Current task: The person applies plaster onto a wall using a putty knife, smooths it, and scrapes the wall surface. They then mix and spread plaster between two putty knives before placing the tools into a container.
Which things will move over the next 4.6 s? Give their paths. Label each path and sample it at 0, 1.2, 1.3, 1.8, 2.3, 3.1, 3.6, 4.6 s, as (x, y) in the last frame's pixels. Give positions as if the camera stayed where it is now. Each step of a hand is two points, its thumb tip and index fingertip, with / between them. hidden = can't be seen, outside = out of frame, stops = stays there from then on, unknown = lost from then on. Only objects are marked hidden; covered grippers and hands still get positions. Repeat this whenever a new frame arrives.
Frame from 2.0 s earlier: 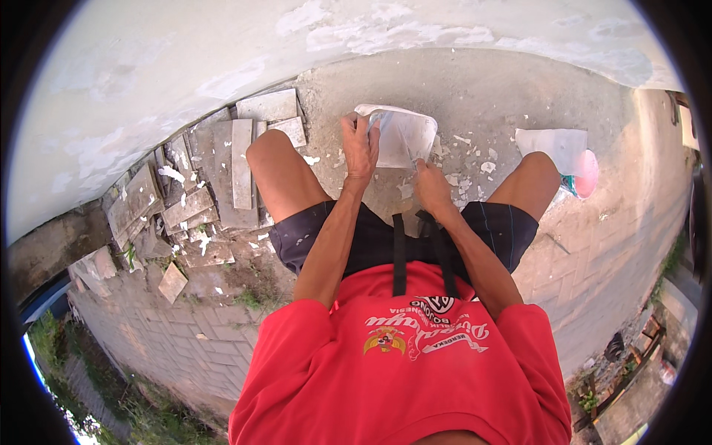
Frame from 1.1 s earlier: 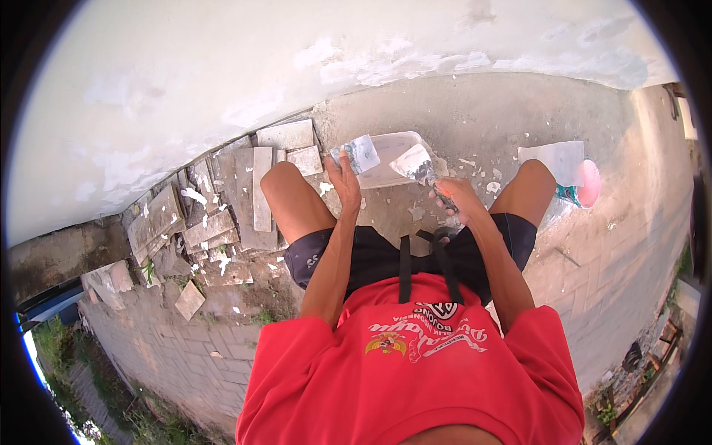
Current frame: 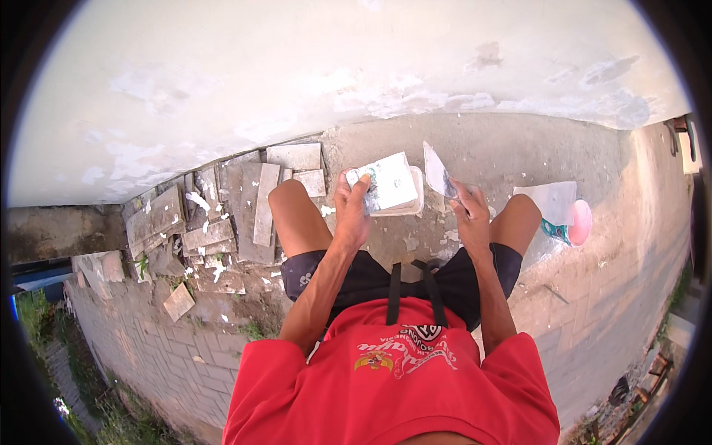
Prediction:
putty knife with black and orange handle: (446, 184) (444, 189) (436, 171) (414, 128) (396, 117) (376, 123) (372, 123) (381, 111)
flat rectangular metal scraper with green stains: (382, 182) (334, 162) (326, 163) (310, 139) (294, 186) (292, 180) (297, 180) (276, 192)
left hand: (368, 176)/(364, 169) (319, 165)/(314, 159) (307, 167)/(301, 165) (284, 143)/(287, 137) (261, 197)/(271, 184) (260, 191)/(267, 181) (265, 191)/(275, 178) (242, 207)/(251, 188)
right hand: (454, 204)/(452, 181) (446, 207)/(442, 190) (438, 183)/(433, 170) (410, 130)/(413, 120) (390, 115)/(399, 109) (375, 123)/(380, 113) (366, 120)/(378, 110) (364, 111)/(368, 101)

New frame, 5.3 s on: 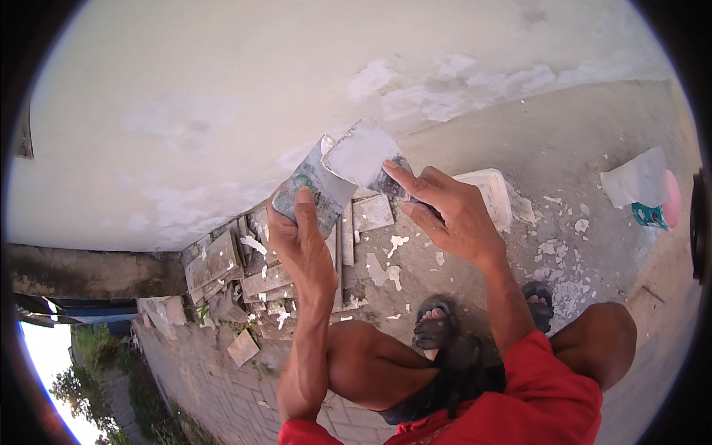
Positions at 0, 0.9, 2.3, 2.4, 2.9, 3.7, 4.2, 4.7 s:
putty knife with black and orange handle: (384, 172) (358, 126) (379, 114) (362, 129) (345, 131) (384, 115) (426, 129) (386, 146)
flat rectangular metal scraper with green stains: (315, 189) (286, 191) (285, 195) (289, 189) (298, 184) (285, 199) (291, 193) (304, 194)
left hand: (302, 190)/(304, 184) (263, 207)/(256, 198) (258, 212)/(253, 201) (263, 209)/(256, 199) (272, 203)/(267, 195) (262, 214)/(257, 206) (268, 209)/(260, 199) (273, 208)/(271, 199)
right hand: (414, 209)/(393, 165) (339, 147)/(367, 122) (358, 138)/(386, 105) (343, 153)/(370, 121) (331, 155)/(355, 122) (354, 135)/(386, 114) (409, 139)/(433, 117) (375, 155)/(396, 130)

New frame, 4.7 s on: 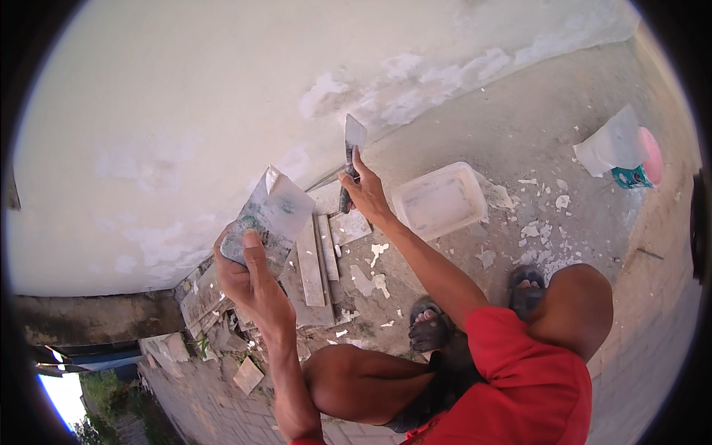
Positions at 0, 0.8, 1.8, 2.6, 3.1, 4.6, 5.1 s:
putty knife with black and orange handle: (352, 156) (383, 114) (390, 124) (400, 158) (392, 185) (475, 111) (445, 112)
flat rectangular metal scraper with green stains: (268, 218) (279, 215) (285, 215) (316, 197) (308, 203) (314, 198) (331, 190)
left hand: (239, 236)/(238, 227) (259, 225)/(258, 214) (264, 226)/(261, 217) (287, 202)/(291, 194) (282, 208)/(286, 201) (294, 201)/(287, 195) (313, 191)/(306, 184)
right hand: (342, 166)/(360, 138) (366, 134)/(389, 107) (382, 148)/(392, 121) (411, 187)/(397, 160) (412, 199)/(396, 173) (477, 108)/(474, 115) (443, 110)/(442, 117)

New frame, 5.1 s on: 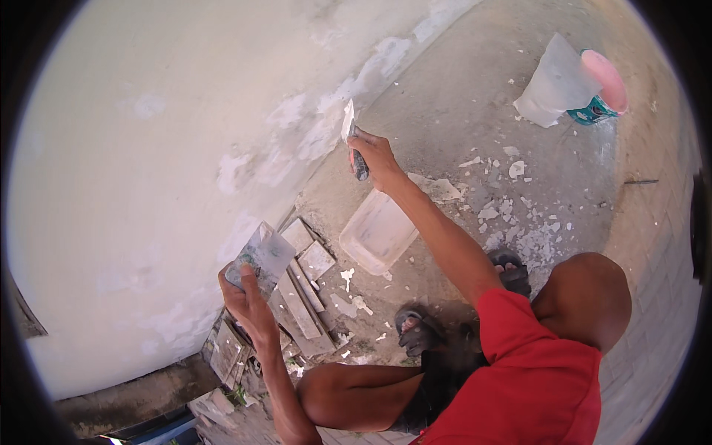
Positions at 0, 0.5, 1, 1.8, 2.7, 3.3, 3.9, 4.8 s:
putty knife with black and orange handle: (353, 136) (345, 116) (366, 123) (269, 192) (294, 229) (386, 137) (428, 74) (412, 77)
flat rectangular metal scraper with green stains: (260, 260) (256, 271) (260, 269) (232, 284) (242, 268) (229, 274) (246, 267) (248, 265)
left hand: (244, 269)/(241, 262) (240, 277)/(239, 273) (245, 275)/(244, 273) (213, 294)/(214, 289) (229, 275)/(230, 270) (212, 289)/(211, 279) (230, 277)/(229, 270) (231, 272)/(230, 263)
right hand: (350, 135)/(351, 142) (331, 116)/(332, 122) (357, 121)/(356, 124) (264, 203)/(278, 172) (330, 240)/(302, 222) (400, 158)/(390, 144) (429, 78)/(425, 72) (409, 84)/(404, 78)

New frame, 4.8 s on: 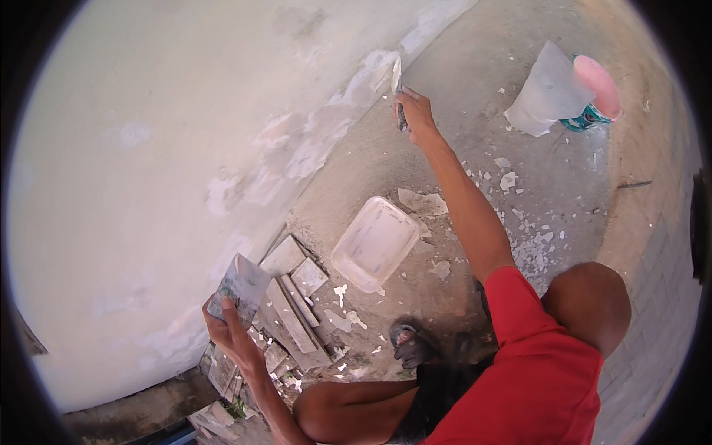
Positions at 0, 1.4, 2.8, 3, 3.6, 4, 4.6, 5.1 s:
putty knife with black and orange handle: (398, 90) (352, 102) (348, 155) (424, 95) (459, 64) (407, 94) (340, 113) (389, 95)
flat rectangular metal scraper with green stains: (239, 290) (244, 289) (249, 285) (245, 288) (266, 284) (260, 294) (269, 286) (270, 293)
left hand: (223, 299)/(221, 289) (227, 300)/(226, 290) (234, 294)/(235, 287) (228, 299)/(227, 290) (246, 292)/(249, 288) (238, 300)/(243, 294) (243, 292)/(245, 286) (248, 298)/(247, 295)
right hand: (394, 97)/(390, 91) (336, 121)/(355, 102) (362, 167)/(357, 152) (426, 108)/(418, 103) (464, 74)/(458, 77) (415, 91)/(413, 98) (326, 127)/(326, 132) (385, 103)/(384, 110)

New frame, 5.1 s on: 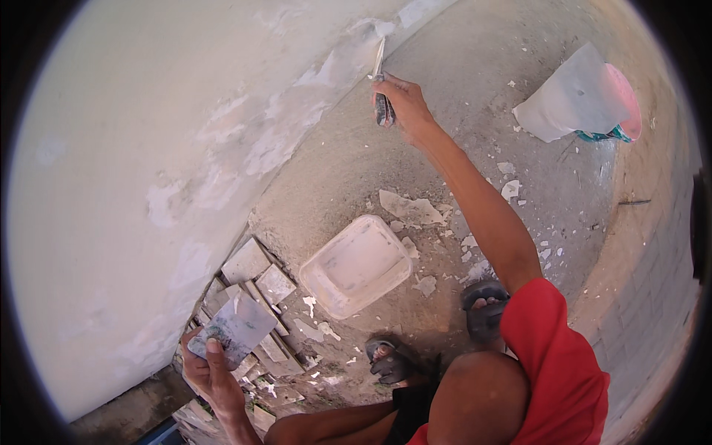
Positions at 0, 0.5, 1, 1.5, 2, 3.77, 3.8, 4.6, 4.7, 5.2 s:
putty knife with black and orange handle: (379, 77) (341, 167) (331, 274) (392, 275) (403, 231) (528, 215) (526, 217) (601, 202) (629, 207) (409, 319)
flat rectangular metal scraper with green stains: (233, 329) (238, 316) (262, 322) (276, 320) (259, 318) (251, 317) (251, 317) (351, 229) (343, 240) (311, 324)
left hand: (207, 340)/(207, 331) (216, 329)/(217, 314) (240, 323)/(247, 303) (246, 325)/(247, 298) (235, 325)/(236, 302) (226, 325)/(231, 303) (226, 326)/(231, 304) (302, 236)/(316, 189) (296, 247)/(310, 202) (306, 351)/(301, 319)
right hand: (374, 86)/(372, 94) (364, 186)/(344, 179) (364, 282)/(334, 268) (422, 276)/(396, 268) (432, 243)/(421, 247) (537, 256)/(515, 239) (535, 258)/(516, 234) (600, 233)/(601, 212) (602, 240)/(599, 221) (446, 327)/(429, 331)

